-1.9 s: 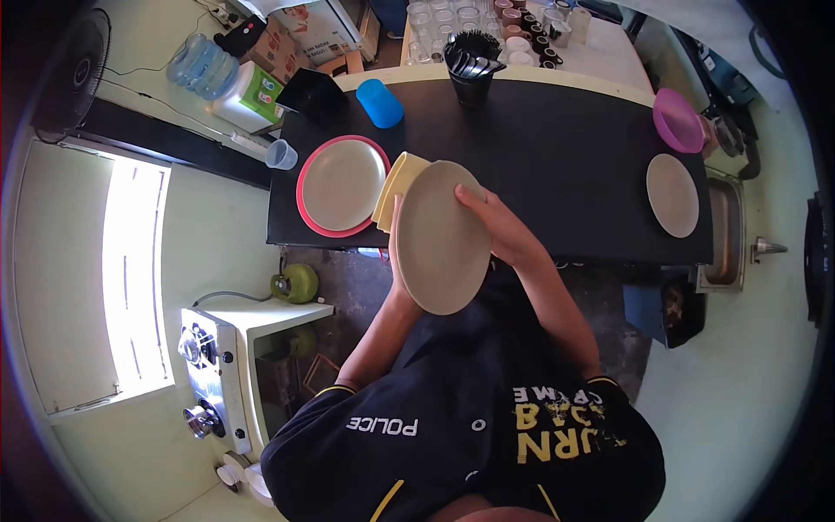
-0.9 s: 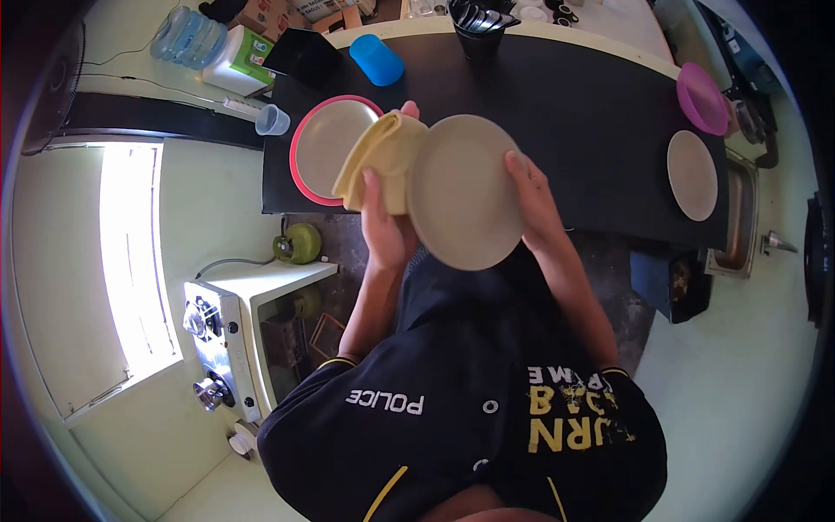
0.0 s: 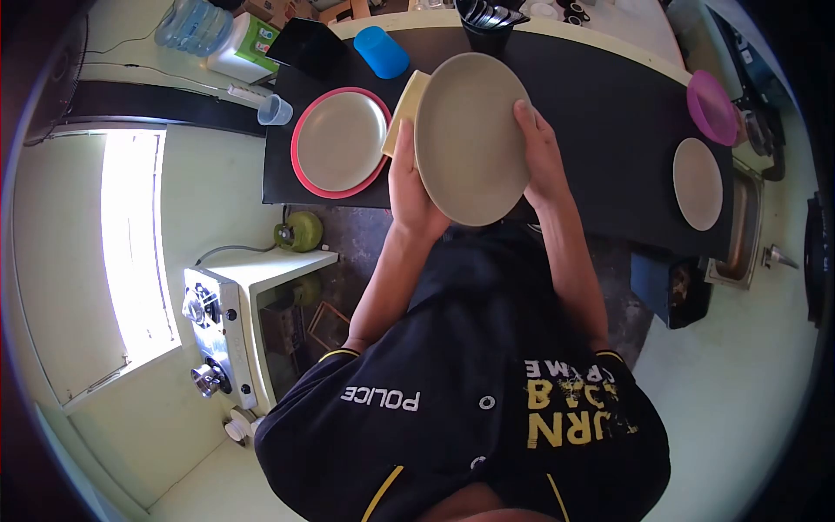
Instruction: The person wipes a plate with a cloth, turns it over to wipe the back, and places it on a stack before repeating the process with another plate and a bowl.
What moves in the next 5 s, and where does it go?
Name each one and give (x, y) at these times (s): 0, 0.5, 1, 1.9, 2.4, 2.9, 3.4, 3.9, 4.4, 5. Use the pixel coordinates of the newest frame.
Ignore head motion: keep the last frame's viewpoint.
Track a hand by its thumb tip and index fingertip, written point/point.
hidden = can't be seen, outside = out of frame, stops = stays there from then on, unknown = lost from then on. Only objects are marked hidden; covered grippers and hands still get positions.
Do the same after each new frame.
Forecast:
beige plate: (474, 138) (492, 144) (527, 114) (491, 185) (498, 177) (474, 160) (411, 154) (319, 118) (337, 131) (337, 138)
yellow cloth: (407, 111) (405, 140) (446, 180) (431, 133) (473, 104) (574, 118) (440, 194) (503, 170) (520, 189) (490, 184)
left hand: (401, 123)/(446, 98) (376, 137)/(417, 98) (384, 152)/(436, 139) (431, 168)/(456, 160) (433, 153)/(437, 169) (408, 146)/(418, 139) (350, 150)/(358, 156) (322, 144)/(303, 161) (367, 156)/(359, 153) (384, 164)/(364, 155)
right hand: (518, 101)/(493, 102) (534, 108)/(513, 111) (580, 128)/(584, 107) (522, 166)/(492, 160) (519, 150)/(492, 140) (566, 121)/(564, 100) (445, 212)/(418, 206) (512, 147)/(485, 140) (529, 167)/(503, 160) (505, 157)/(486, 156)

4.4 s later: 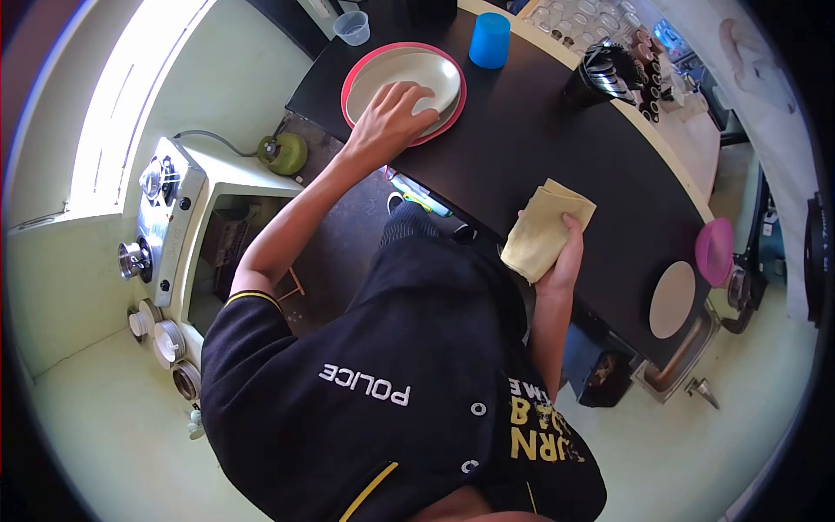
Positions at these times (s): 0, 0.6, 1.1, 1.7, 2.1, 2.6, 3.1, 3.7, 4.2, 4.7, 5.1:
yellow cloth: (545, 230) (525, 212) (485, 207) (414, 141) (413, 37) (370, 85) (388, 37) (385, 122) (389, 90) (422, 139) (547, 365)
left hand: (432, 124)/(427, 116) (442, 140)/(427, 120) (486, 218)/(468, 135) (375, 128)/(377, 131) (373, 127)/(361, 62) (374, 126)/(347, 55) (379, 129)/(369, 62) (382, 133)/(365, 59) (382, 130)/(355, 57) (398, 162)/(368, 93) (528, 347)/(530, 339)
right hand: (565, 217)/(544, 197) (554, 198)/(533, 186) (510, 186)/(484, 177) (421, 123)/(418, 118) (410, 52)/(424, 44) (368, 89)/(367, 84) (407, 40)/(405, 30) (389, 110)/(403, 115) (376, 99)/(378, 86) (445, 142)/(444, 119) (561, 395)/(566, 360)

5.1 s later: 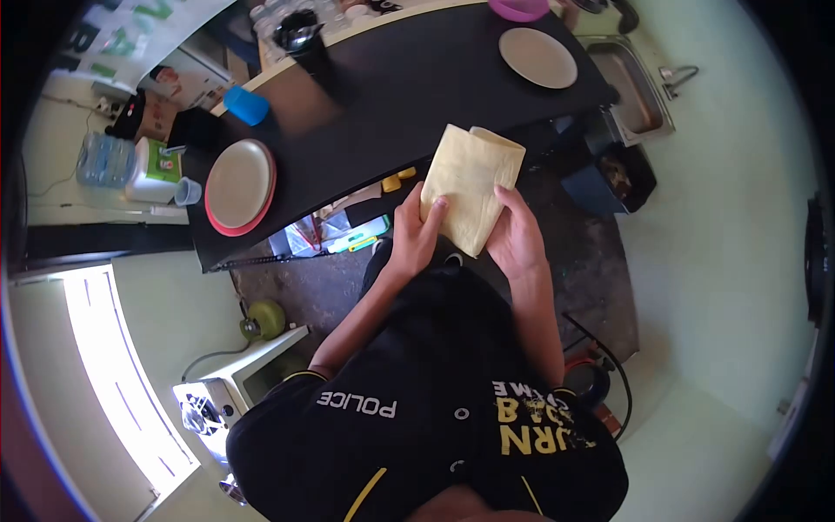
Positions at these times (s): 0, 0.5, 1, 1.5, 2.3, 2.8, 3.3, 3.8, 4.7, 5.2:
beige plate: (538, 57) (538, 57) (538, 60) (545, 60) (647, 144) (684, 191) (639, 220) (595, 218) (410, 192) (409, 195)
yellow cloth: (470, 187) (584, 177) (587, 171) (585, 168) (622, 249) (646, 247) hidden hidden (515, 182) (406, 172)
left hand: (441, 196)/(443, 192) (508, 103)/(500, 102) (516, 50)/(507, 58) (522, 42)/(519, 44) (644, 126)/(654, 119) (680, 171)/(686, 158) (631, 197)/(626, 189) (582, 192)/(574, 183) (358, 184)/(372, 178) (359, 169)/(369, 170)
right hand: (500, 183)/(475, 166) (605, 186)/(589, 168) (605, 175)/(593, 166) (603, 170)/(591, 163) (636, 256)/(625, 244) (658, 254)/(648, 237) (656, 238)/(650, 214) (622, 227)/(609, 207) (537, 174)/(522, 157) (441, 179)/(409, 164)

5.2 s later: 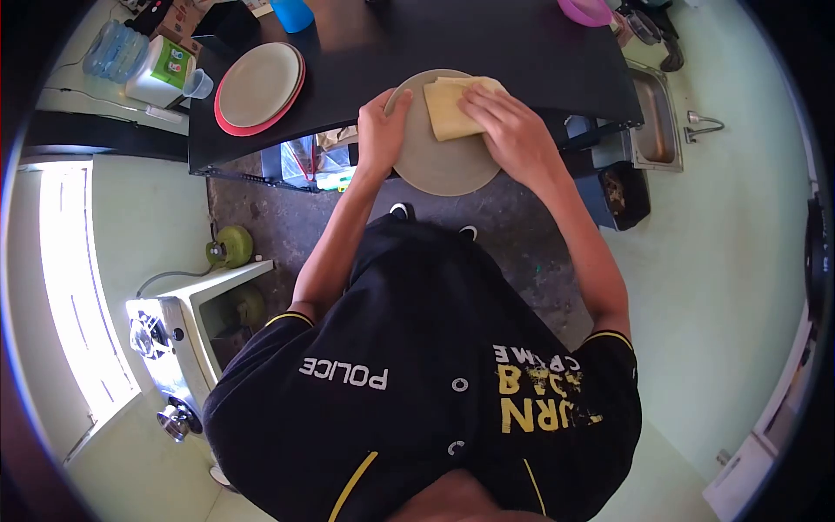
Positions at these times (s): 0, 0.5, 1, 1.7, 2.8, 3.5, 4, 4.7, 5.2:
beige plate: (446, 133) (506, 134) (496, 131) (416, 69) (401, 56) (395, 53) stops
yellow cloth: (458, 107) (508, 170) (523, 94) (411, 81) (474, 57) (514, 119) (517, 132) (379, 18) (370, 50)
left hand: (408, 91)/(414, 97) (472, 106)/(475, 107) (465, 95)/(469, 101) (374, 33)/(390, 44) (365, 28)/(356, 41) (511, 103)/(496, 96) (488, 119)/(480, 119) (405, 83)/(341, 45) (400, 84)/(336, 48)
right hand: (488, 125)/(465, 100) (524, 163)/(514, 160) (526, 116)/(518, 83) (423, 94)/(405, 94) (491, 44)/(479, 41) (533, 108)/(521, 90) (521, 126)/(512, 124) (393, 23)/(381, 10) (381, 52)/(361, 44)

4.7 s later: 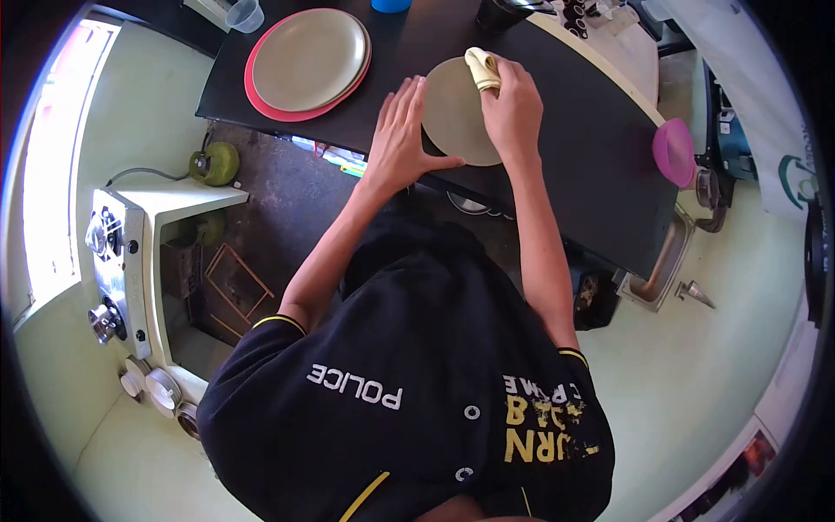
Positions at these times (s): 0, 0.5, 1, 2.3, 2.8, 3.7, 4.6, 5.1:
yellow cloth: (481, 68) (448, 96) (461, 114) (441, 87) (480, 120) (490, 64) (450, 62) (453, 131)
left hand: (462, 160)/(422, 77) (457, 155)/(414, 74) (459, 153)/(414, 73) (456, 149)/(404, 71) (457, 148)/(411, 70) (461, 148)/(429, 108) (459, 146)/(429, 109) (456, 145)/(422, 75)
right hand: (491, 83)/(490, 59) (459, 106)/(443, 84) (470, 116)/(472, 93) (452, 99)/(433, 78) (485, 118)/(484, 96) (505, 77)/(489, 53) (460, 73)/(446, 52) (461, 137)/(440, 118)

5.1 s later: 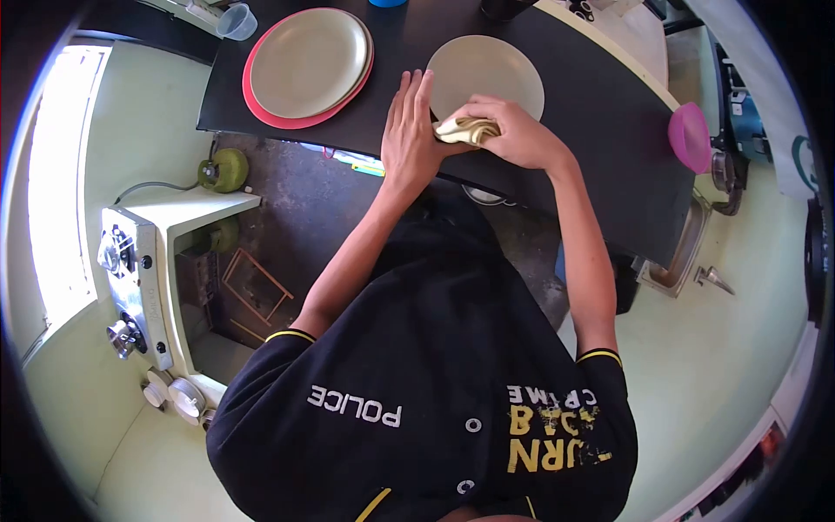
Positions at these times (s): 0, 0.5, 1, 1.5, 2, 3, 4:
yellow cloth: (466, 129) (501, 169) (491, 192) (460, 146) (449, 66) (436, 76) (498, 126)
left hand: (470, 142)/(429, 72) (492, 188)/(495, 135) (449, 224)/(431, 172) (394, 135)/(431, 118) (436, 105)/(430, 97) (423, 90)/(427, 82) (435, 98)/(418, 72)
right hand: (476, 135)/(451, 115) (502, 155)/(485, 138) (495, 178)/(486, 161) (479, 153)/(491, 123) (475, 37)/(484, 11) (446, 97)/(451, 85) (508, 134)/(507, 121)

